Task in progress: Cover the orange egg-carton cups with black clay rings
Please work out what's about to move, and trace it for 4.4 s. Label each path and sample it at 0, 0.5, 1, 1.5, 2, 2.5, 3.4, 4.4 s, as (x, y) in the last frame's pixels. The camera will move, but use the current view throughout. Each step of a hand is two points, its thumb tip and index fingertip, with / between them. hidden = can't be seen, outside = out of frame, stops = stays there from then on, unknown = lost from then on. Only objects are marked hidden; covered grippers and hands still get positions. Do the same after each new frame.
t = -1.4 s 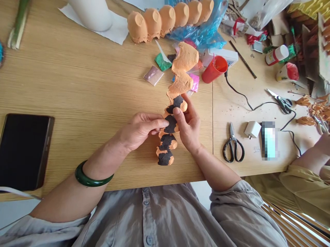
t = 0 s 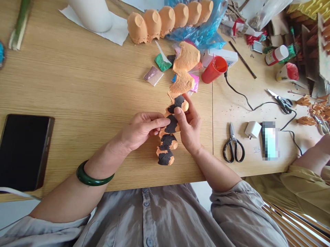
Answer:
orange egg-carton strip with black clay patches: (177, 104) (173, 105) (173, 106) (173, 106) (176, 107) (177, 107) (175, 107) (161, 86)
left hand: (175, 121)/(160, 130) (175, 119)/(163, 126) (174, 115)/(162, 124) (175, 123)/(164, 130) (175, 116)/(167, 126) (175, 125)/(174, 124) (177, 123)/(169, 129) (163, 101)/(155, 114)
right hand: (175, 107)/(177, 89) (173, 110)/(176, 88) (172, 107)/(173, 91) (173, 103)/(173, 90) (179, 100)/(174, 91) (180, 99)/(176, 91) (178, 101)/(174, 93) (171, 102)/(168, 93)

